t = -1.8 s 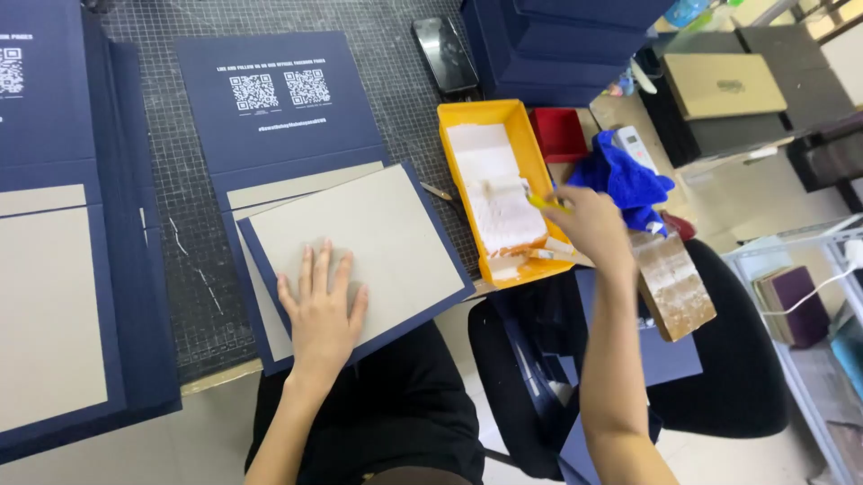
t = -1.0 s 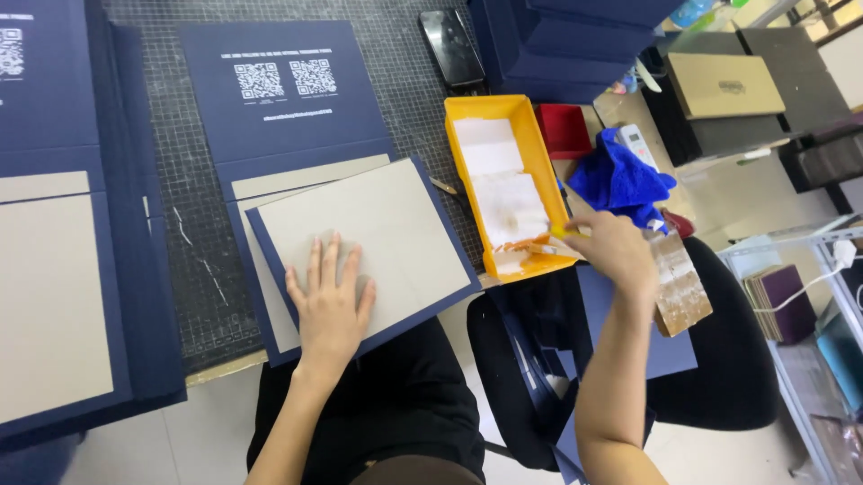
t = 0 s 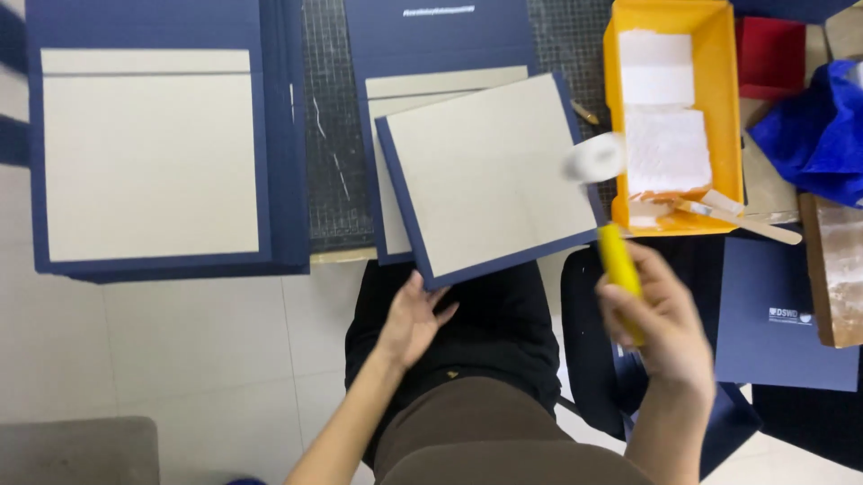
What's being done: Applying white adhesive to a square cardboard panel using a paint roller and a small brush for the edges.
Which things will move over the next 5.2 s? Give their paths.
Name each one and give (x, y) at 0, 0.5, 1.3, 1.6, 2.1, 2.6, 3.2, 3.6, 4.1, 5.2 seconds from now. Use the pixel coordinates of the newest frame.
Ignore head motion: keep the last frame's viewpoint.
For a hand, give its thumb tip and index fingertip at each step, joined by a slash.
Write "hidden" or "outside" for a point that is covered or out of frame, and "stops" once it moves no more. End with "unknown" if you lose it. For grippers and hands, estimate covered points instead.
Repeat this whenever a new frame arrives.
square navy box with beige cardboard panel: (488, 179) (456, 159) (471, 149) (465, 152) (460, 160) (466, 164) (468, 164) (465, 162) (461, 159) (459, 155)
paint roller with yellow handle: (608, 232) (489, 269) (469, 236) (414, 142) (461, 94) (506, 58) (521, 34) (535, 43) (640, 166) (638, 158)
left hand: (416, 276)/(429, 270) (445, 273)/(448, 266) (457, 267)/(451, 265) (453, 263)/(450, 260) (457, 277)/(443, 276) (457, 281)/(449, 273) (458, 279)/(454, 266) stops
right hand: (608, 293)/(608, 247) (509, 310)/(493, 273) (490, 257)/(474, 233) (435, 168)/(418, 146) (483, 105)/(467, 90) (523, 73)/(508, 52) (538, 44)/(522, 25) (548, 56)/(533, 36) (663, 182)/(644, 163) (662, 174)/(642, 157)

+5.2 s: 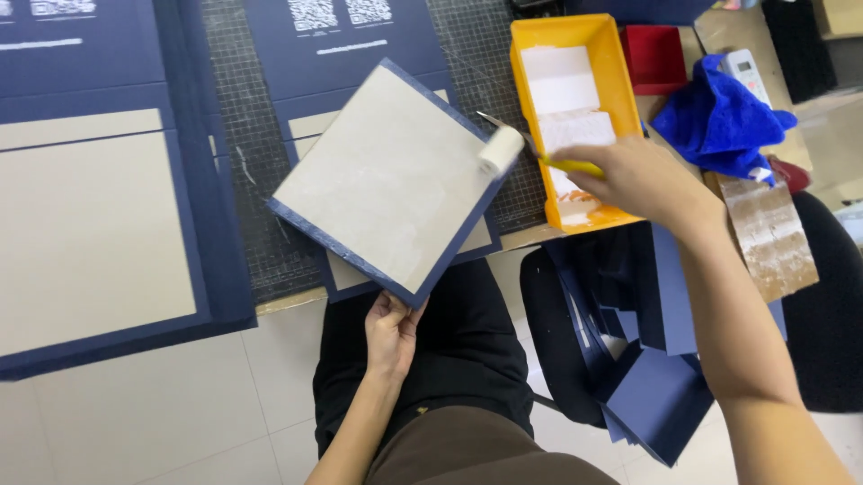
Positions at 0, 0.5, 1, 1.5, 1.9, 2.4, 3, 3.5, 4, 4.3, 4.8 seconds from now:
paint roller with yellow handle: (552, 163) (469, 132) (388, 95) (430, 151) (473, 225) (394, 186) (356, 208) (311, 217) (338, 232) (345, 238) (360, 248)
right hand: (574, 175)/(556, 162) (492, 158)/(470, 132) (407, 105)/(391, 91) (450, 166)/(436, 150) (501, 250)/(478, 224) (417, 207)/(394, 183) (383, 233)/(357, 210) (338, 241)/(315, 222) (367, 252)/(344, 233) (372, 257)/(355, 239) (391, 274)/(363, 250)

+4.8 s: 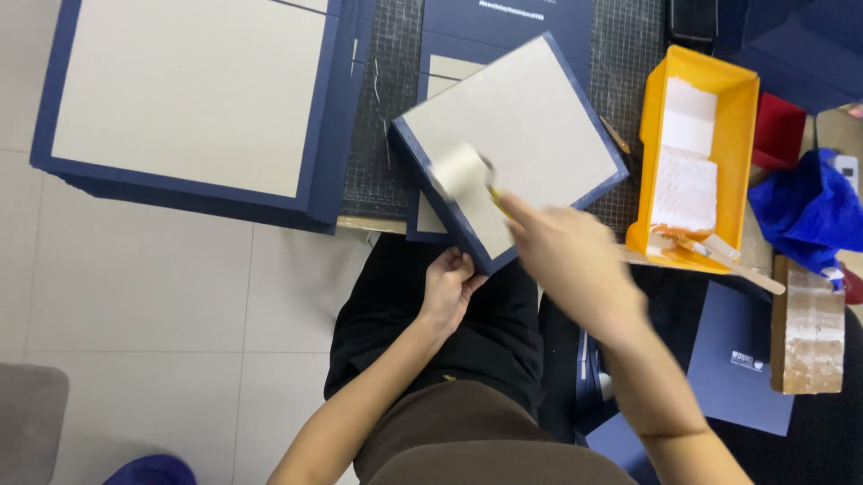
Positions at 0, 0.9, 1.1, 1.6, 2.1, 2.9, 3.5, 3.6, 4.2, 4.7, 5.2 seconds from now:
square navy box with beige cardboard panel: (511, 150) (513, 149) (511, 148) (511, 150) (518, 149) (510, 157) (492, 184) (491, 184) (490, 181) (487, 168) (483, 157)
paint roller with yellow handle: (495, 194) (532, 260) (551, 289) (556, 297) (447, 136) (446, 98) (551, 69) (610, 59) (563, 58) (595, 206) (483, 244)
left hand: (470, 254)/(470, 252) (477, 258)/(470, 247) (472, 264)/(465, 250) (471, 259)/(464, 250) (478, 263)/(466, 258) (470, 270)/(458, 266) (430, 278)/(429, 268) (429, 275)/(430, 266) (427, 278)/(426, 267) (423, 268)/(425, 258) (427, 268)/(429, 250)
right hand: (516, 230)/(496, 198) (544, 293)/(534, 261) (565, 327)/(550, 294) (570, 335)/(557, 298) (466, 155)/(454, 143) (467, 121)/(452, 99) (577, 68)/(561, 65) (642, 58)/(629, 50) (589, 57)/(580, 53) (636, 212)/(609, 216) (522, 248)/(497, 248)

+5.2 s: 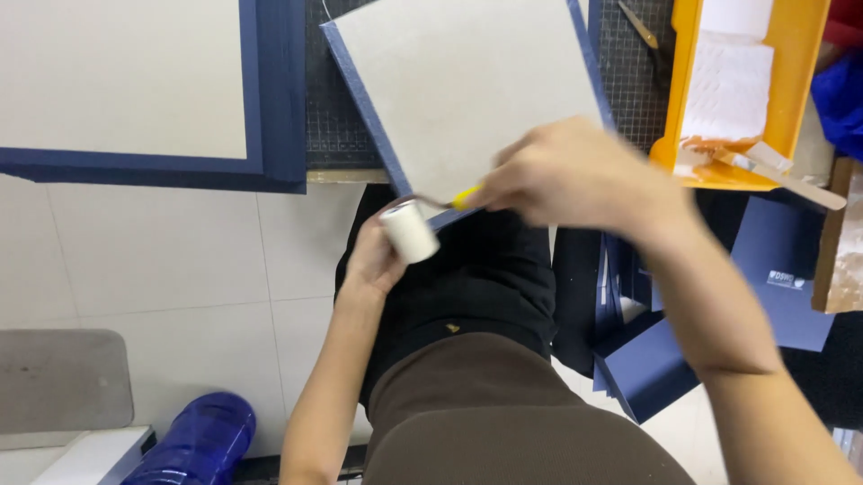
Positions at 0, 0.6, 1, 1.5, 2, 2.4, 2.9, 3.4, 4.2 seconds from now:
paint roller with yellow handle: (461, 202) (514, 173) (558, 168) (688, 128) (664, 148) (658, 156) (686, 173) (645, 108) outside
left hand: (415, 222)/(415, 202) (406, 227)/(404, 209) (406, 230)/(406, 205) (402, 229)/(403, 204) (393, 208)/(400, 203) (408, 209)/(418, 204) (427, 223)/(426, 202) (428, 224)/(423, 206) (425, 210)/(423, 209)
right hand: (507, 202)/(478, 205) (560, 170)/(530, 173) (645, 165)/(606, 167) (733, 138)/(705, 127) (699, 154)/(680, 143) (668, 189)/(667, 155) (696, 189)/(687, 164) unknown

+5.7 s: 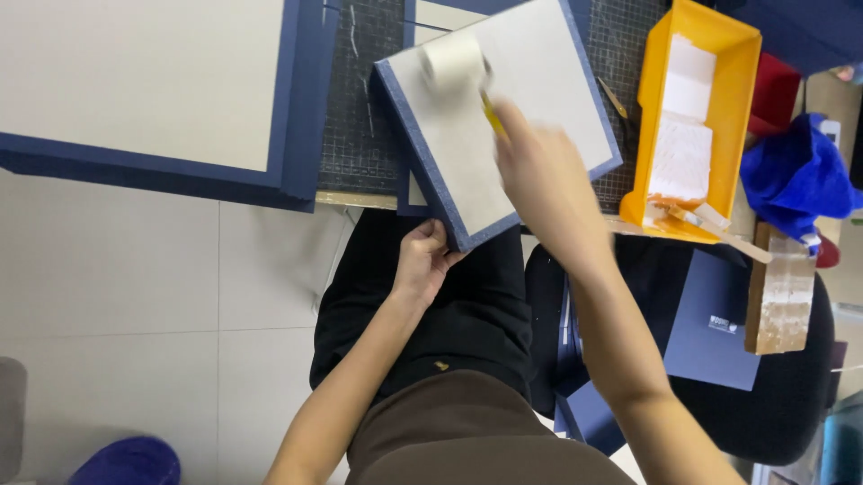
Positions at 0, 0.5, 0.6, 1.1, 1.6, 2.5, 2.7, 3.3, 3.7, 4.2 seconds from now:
square navy box with beige cardboard panel: (496, 119) (497, 117) (496, 116) (498, 117) (497, 117) (474, 140) (468, 139) (494, 136) (503, 132) (506, 127)
paint roller with yellow handle: (489, 109) (440, 94) (466, 140) (470, 164) (528, 216) (553, 213) (638, 208) (660, 232) (621, 28) (653, 215)
left hand: (447, 223)/(446, 230) (449, 224)/(446, 231) (447, 222)/(448, 229) (447, 223)/(446, 231) (446, 224)/(446, 229) (380, 225)/(390, 216) (379, 230)/(388, 214) (436, 252)/(442, 230) (442, 238)/(445, 232) (439, 220)/(449, 222)
right hand: (510, 147)/(492, 117) (462, 132)/(448, 103) (482, 173)/(467, 138) (484, 201)/(472, 163) (546, 263)/(537, 224) (587, 227)/(561, 210) (670, 223)/(650, 205) (675, 256)/(667, 233) (642, 44)/(627, 26) (662, 227)/(652, 205)

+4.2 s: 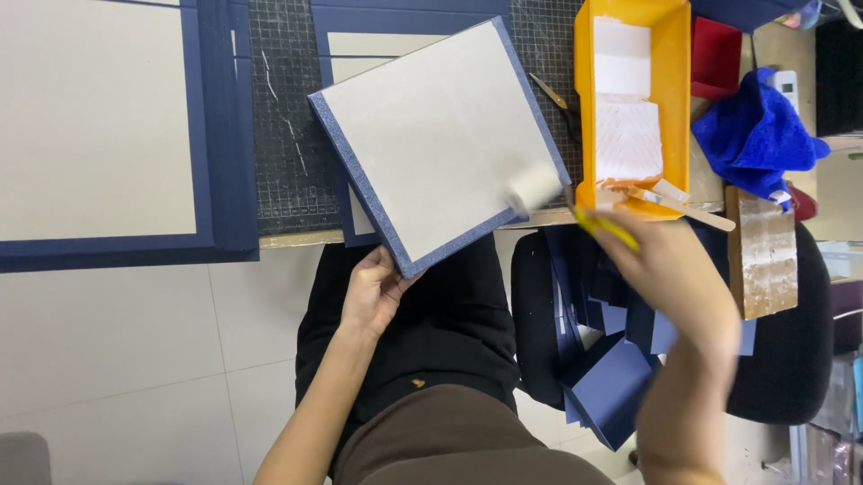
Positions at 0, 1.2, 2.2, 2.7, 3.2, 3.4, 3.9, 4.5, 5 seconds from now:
square navy box with beige cardboard panel: (440, 144) (438, 149) (439, 143) (432, 146) (433, 143) (429, 141) (421, 147) stops
paint roller with yellow handle: (583, 217) (495, 253) (395, 218) (705, 189) (687, 190) stops
small wooden-handled brush: (681, 207) (681, 207) (681, 207) (681, 207) (681, 207) (701, 202) (668, 215) (649, 201) (682, 197)
left hand: (389, 246)/(402, 245) (395, 250)/(402, 249) (399, 243)/(404, 245) (389, 256)/(395, 243) (375, 247)/(392, 227) (367, 237)/(383, 216) (356, 240)/(372, 220) stops
right hand: (589, 229)/(580, 207) (508, 270)/(497, 240) (422, 254)/(400, 214) (697, 213)/(700, 191) (726, 221)/(717, 236) (721, 200)/(718, 208) (669, 205)/(675, 208) (636, 193)/(642, 199) (699, 178)/(693, 195)

